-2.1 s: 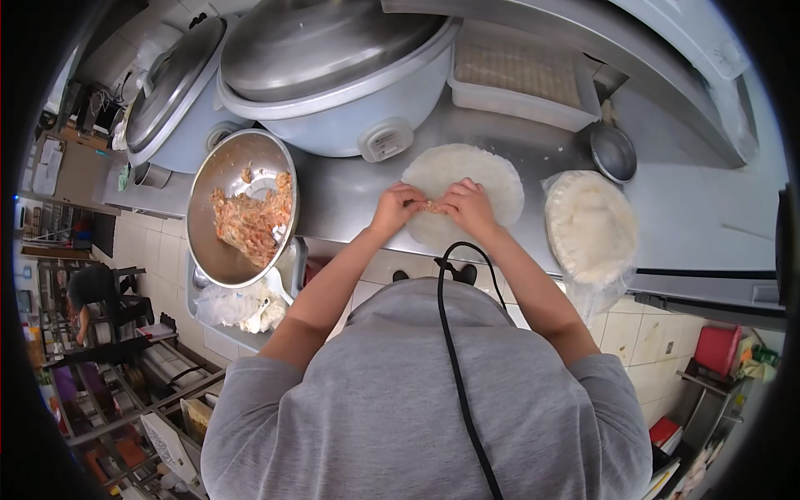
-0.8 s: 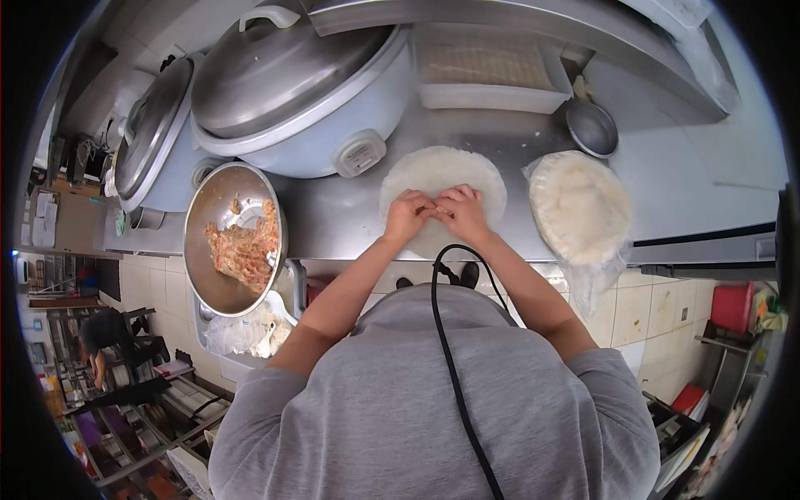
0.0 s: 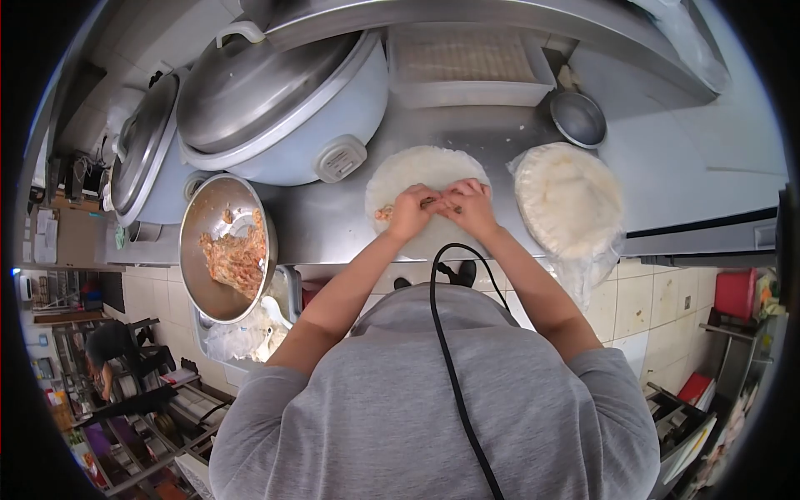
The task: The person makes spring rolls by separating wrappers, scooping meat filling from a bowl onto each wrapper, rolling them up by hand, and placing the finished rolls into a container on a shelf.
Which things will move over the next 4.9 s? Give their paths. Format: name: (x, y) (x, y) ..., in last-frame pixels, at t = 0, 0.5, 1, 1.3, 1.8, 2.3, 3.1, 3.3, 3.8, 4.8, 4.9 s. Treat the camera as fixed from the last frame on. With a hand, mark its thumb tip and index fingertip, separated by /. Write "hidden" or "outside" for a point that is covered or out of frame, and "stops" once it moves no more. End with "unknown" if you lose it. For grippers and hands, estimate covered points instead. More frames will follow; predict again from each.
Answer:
strip of meat filling: (428, 206) (433, 206) (442, 205) (441, 206) (445, 202) (425, 207) (387, 216) (376, 218) (346, 226) (422, 206) (428, 205)
left hand: (440, 206)/(438, 198) (459, 203)/(457, 196) (465, 203)/(464, 195) (465, 206)/(466, 198) (420, 215)/(421, 184) (384, 222)/(385, 201) (218, 302)/(214, 297) (219, 301)/(214, 296) (214, 288)/(211, 284) (424, 216)/(421, 204) (425, 212)/(423, 202)
right hand: (447, 211)/(447, 203) (459, 209)/(460, 203) (476, 203)/(477, 196) (479, 209)/(479, 196) (480, 207)/(477, 196) (471, 189)/(467, 170) (261, 260)/(259, 258) (268, 260)/(266, 259) (264, 225)/(256, 229) (429, 216)/(428, 203) (432, 215)/(429, 202)

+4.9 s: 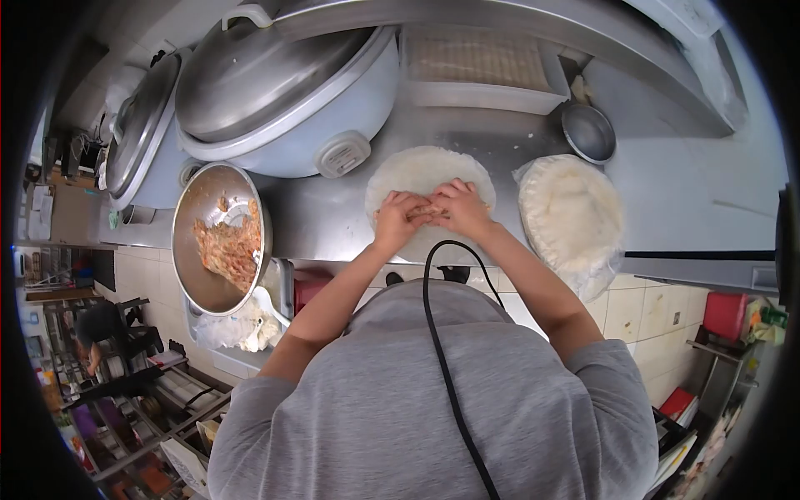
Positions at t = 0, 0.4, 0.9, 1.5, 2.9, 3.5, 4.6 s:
left hand: (427, 215)/(425, 206) (446, 214)/(443, 207) (462, 214)/(469, 192) (388, 215)/(385, 201) (383, 213)/(376, 204) (417, 183)/(406, 178) (442, 185)/(429, 171)
right hand: (433, 218)/(431, 206) (449, 215)/(448, 201) (478, 212)/(477, 201) (466, 249)/(461, 240) (449, 218)/(451, 208) (383, 229)/(377, 212) (460, 227)/(461, 212)

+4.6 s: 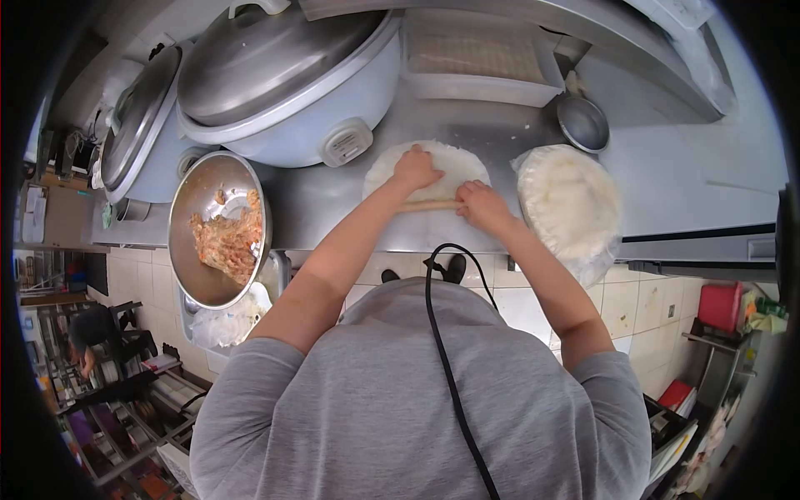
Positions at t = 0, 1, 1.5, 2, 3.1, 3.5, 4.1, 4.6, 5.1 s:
spring roll wrapper with filling: (428, 187) (422, 190) (420, 191) (417, 194) (420, 191) (419, 189) (418, 182) (421, 168) (430, 191)
left hand: (441, 174)/(428, 161) (388, 222)/(394, 189) (377, 224)/(378, 194) (388, 228)/(389, 205) (403, 214)/(405, 202) (415, 235)/(417, 210) (387, 202)/(382, 177) (416, 180)/(415, 158) (419, 204)/(421, 189)
right hand: (461, 214)/(462, 199) (439, 217)/(441, 201) (419, 220)/(422, 206) (434, 224)/(435, 208) (440, 204)/(438, 194) (437, 220)/(429, 207) (450, 196)/(442, 176) (440, 175)/(435, 165) (537, 127)/(551, 115)

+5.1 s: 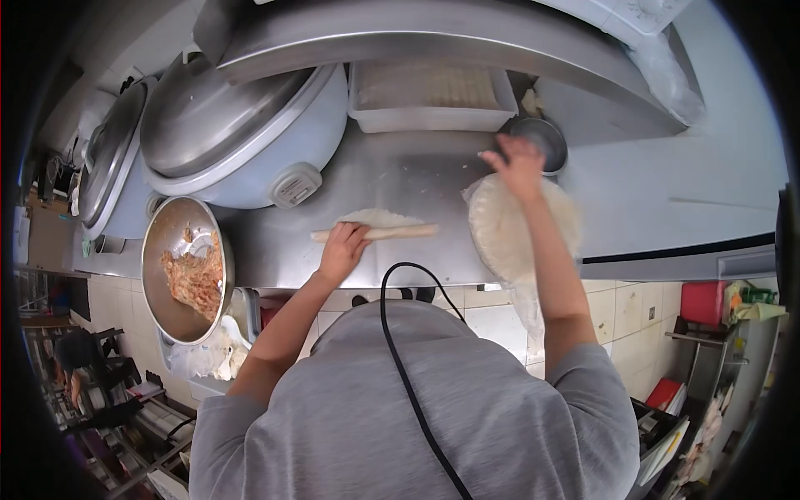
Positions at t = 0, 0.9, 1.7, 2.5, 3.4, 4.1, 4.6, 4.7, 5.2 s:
spring roll wrapper with filling: (378, 229) (361, 232) (361, 234) (376, 222) (390, 237) (364, 195) (338, 198) stops
left hand: (368, 242)/(368, 228) (339, 245)/(334, 229) (337, 246)/(333, 234) (366, 244)/(369, 221) (374, 245)/(370, 222) (392, 193)/(397, 180) (366, 199)/(359, 207) (364, 204)/(357, 213) (369, 199)/(357, 213)
right hand: (484, 157)/(501, 141) (398, 253)/(373, 220) (398, 256)/(363, 224) (401, 237)/(391, 224) (424, 243)/(425, 230) (370, 189)/(369, 180) (337, 250)/(345, 196) (332, 256)/(343, 202) (331, 266)/(339, 207)

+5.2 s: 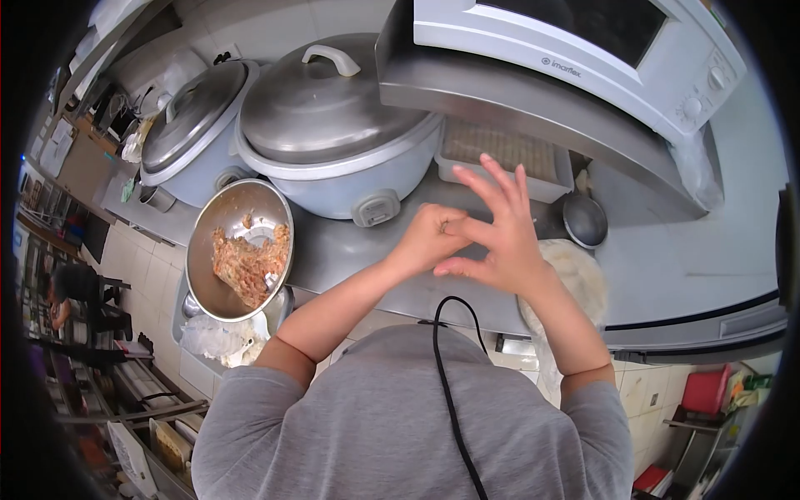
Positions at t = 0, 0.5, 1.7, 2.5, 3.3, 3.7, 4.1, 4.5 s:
spring roll wrapper with filling: (446, 227) (422, 220) (434, 235) (430, 233) (453, 260) (453, 238) (488, 190) hidden
left hand: (470, 231)/(457, 240) (368, 148)/(369, 189) (452, 241)/(452, 241) (457, 235)/(434, 243) (416, 217)/(427, 225) (396, 243)/(395, 239) (390, 258)/(388, 255) (389, 257)/(387, 255)
right hand: (437, 273)/(456, 229) (463, 245)/(466, 203) (423, 265)/(435, 237) (425, 287)/(435, 241) (473, 240)/(469, 228) (455, 251)/(455, 231) (486, 178)/(479, 180) (455, 114)/(456, 111)

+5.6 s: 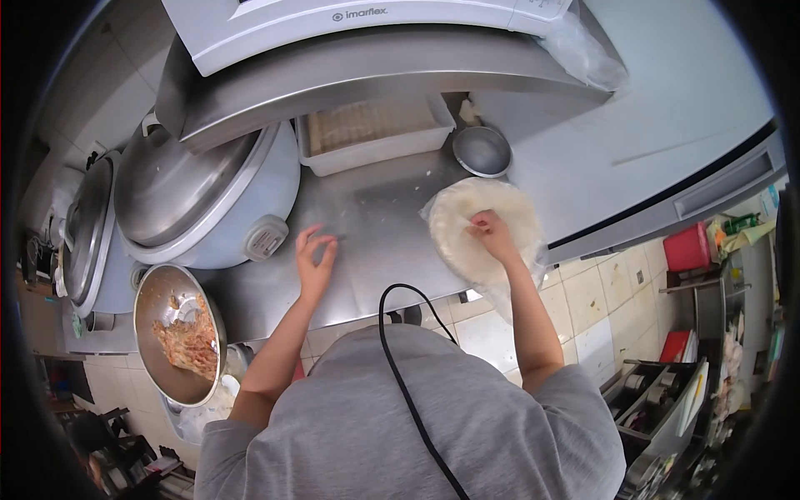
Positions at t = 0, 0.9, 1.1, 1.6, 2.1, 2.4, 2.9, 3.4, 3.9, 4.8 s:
round spring roll wrapper: (481, 227) (338, 250) (329, 257) (254, 301) stops
lump of meat filling: hidden hidden hidden hidden hidden hidden hidden hidden (213, 355) (263, 272)
left hand: (335, 245)/(332, 241) (321, 280)/(318, 274) (316, 295)/(314, 288) (175, 389)/(170, 386) (173, 387)/(170, 385) (173, 386)/(170, 384) (174, 386)/(171, 383) (174, 385)/(171, 383) (175, 384)/(172, 383) (178, 370)/(174, 367)
right hand: (470, 230)/(472, 224) (379, 252)/(375, 244) (367, 262)/(361, 254) (199, 339)/(199, 341) (202, 350)/(204, 349) (206, 351)/(207, 351) (225, 349)/(217, 347) (224, 352)/(217, 342) (220, 366)/(217, 358) (262, 274)/(268, 275)

